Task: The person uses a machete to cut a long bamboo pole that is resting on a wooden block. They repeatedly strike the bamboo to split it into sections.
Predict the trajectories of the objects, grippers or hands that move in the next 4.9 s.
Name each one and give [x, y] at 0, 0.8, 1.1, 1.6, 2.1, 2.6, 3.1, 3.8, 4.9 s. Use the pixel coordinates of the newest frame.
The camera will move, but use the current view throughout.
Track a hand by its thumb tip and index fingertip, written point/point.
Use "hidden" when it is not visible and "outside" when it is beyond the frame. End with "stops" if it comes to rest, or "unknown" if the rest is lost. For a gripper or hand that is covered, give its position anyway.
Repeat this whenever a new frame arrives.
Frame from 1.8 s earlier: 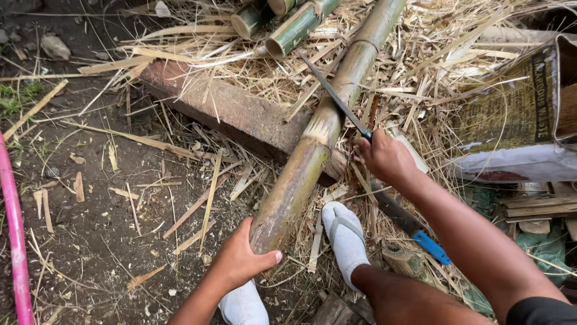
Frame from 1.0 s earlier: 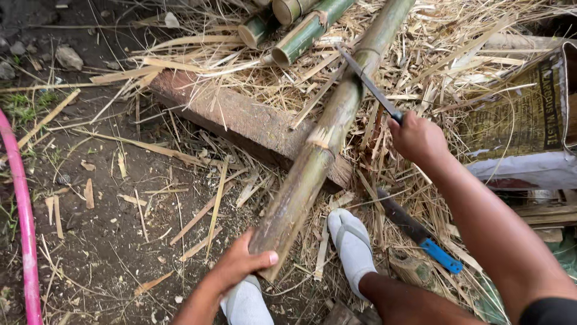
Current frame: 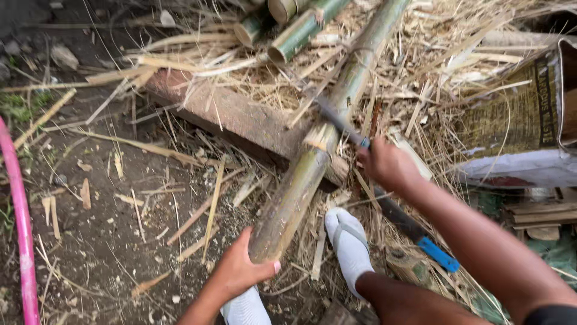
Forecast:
long bamboo pole: [326, 126] [328, 132] [326, 133] [327, 132] [326, 132] [335, 135] [330, 134] [334, 141] [335, 134]
machete with shiny blade and dark handle: [332, 115] [292, 171] [281, 207] [283, 199] [335, 105] [308, 161] [335, 128] [293, 197] [308, 152]
left hand: [277, 264]/[253, 224] [273, 262]/[270, 236] [274, 264]/[268, 236] [268, 262]/[271, 238] [261, 257]/[267, 235] [264, 256]/[283, 245] [272, 261]/[255, 231] [282, 266]/[274, 247] [270, 259]/[273, 245]
right hand: [356, 159]/[371, 163] [350, 192]/[367, 191] [346, 202]/[362, 199] [350, 191]/[365, 197] [358, 162]/[370, 169] [355, 186]/[370, 189] [375, 163]/[389, 154] [347, 206]/[364, 202] [350, 182]/[365, 182]

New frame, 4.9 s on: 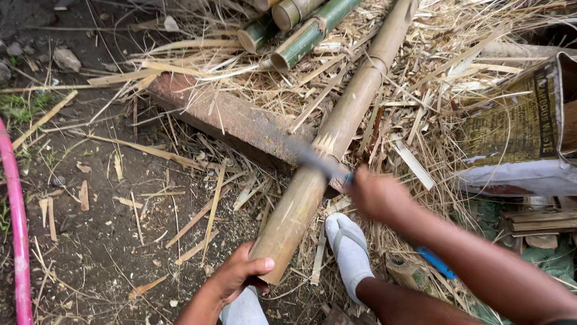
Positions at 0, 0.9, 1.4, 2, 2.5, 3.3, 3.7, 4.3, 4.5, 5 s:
long bamboo pole: [335, 138] [331, 137] [332, 137] [330, 139] [333, 136] [322, 133] [313, 149] [311, 146] [311, 143] [310, 150]
machete with shiny blade and dark handle: [308, 155] [277, 211] [332, 115] [273, 213] [349, 126] [330, 135] [305, 145] [255, 241] [308, 109] [274, 165]
left hand: [268, 262]/[271, 248] [288, 275]/[273, 239] [289, 276]/[271, 241] [275, 263]/[273, 236] [271, 241]/[268, 233] [294, 217]/[263, 182] [253, 283]/[223, 232] [256, 277]/[228, 236] [256, 280]/[226, 237] [252, 280]/[225, 236]
right hand: [350, 186]/[365, 187] [337, 224]/[351, 212] [358, 166]/[372, 172] [343, 205]/[357, 206] [369, 173]/[377, 182] [373, 185]/[378, 160] [356, 190]/[360, 169] [333, 206]/[336, 208] [351, 161]/[362, 161] [346, 173]/[354, 173]

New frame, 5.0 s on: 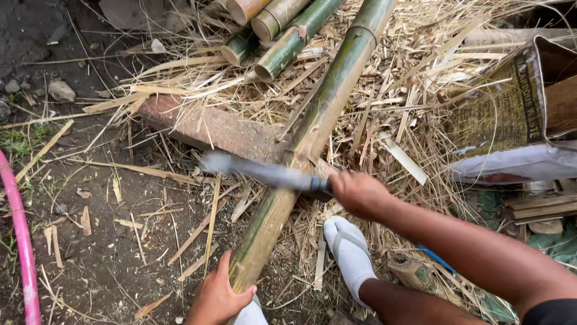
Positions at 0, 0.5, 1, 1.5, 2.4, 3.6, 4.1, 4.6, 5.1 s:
machete with shiny blade and dark handle: [269, 173] [353, 60] [251, 234] [302, 96] [390, 46] [314, 134] [321, 113] [268, 198] [273, 193]
left hand: [254, 289]/[226, 246] [249, 290]/[223, 248] [243, 290]/[213, 250] [252, 285]/[221, 249] [230, 281]/[205, 242] [240, 284]/[209, 242] [240, 289]/[217, 250] [245, 295]/[219, 248] [246, 292]/[219, 244]
right hand: [340, 176]/[348, 174] [395, 105]/[410, 109] [327, 210]/[331, 207] [357, 135]/[369, 135] [424, 98]/[436, 104] [360, 159]/[366, 156] [362, 147]/[372, 151] [345, 196]/[347, 188] [347, 196]/[357, 197]

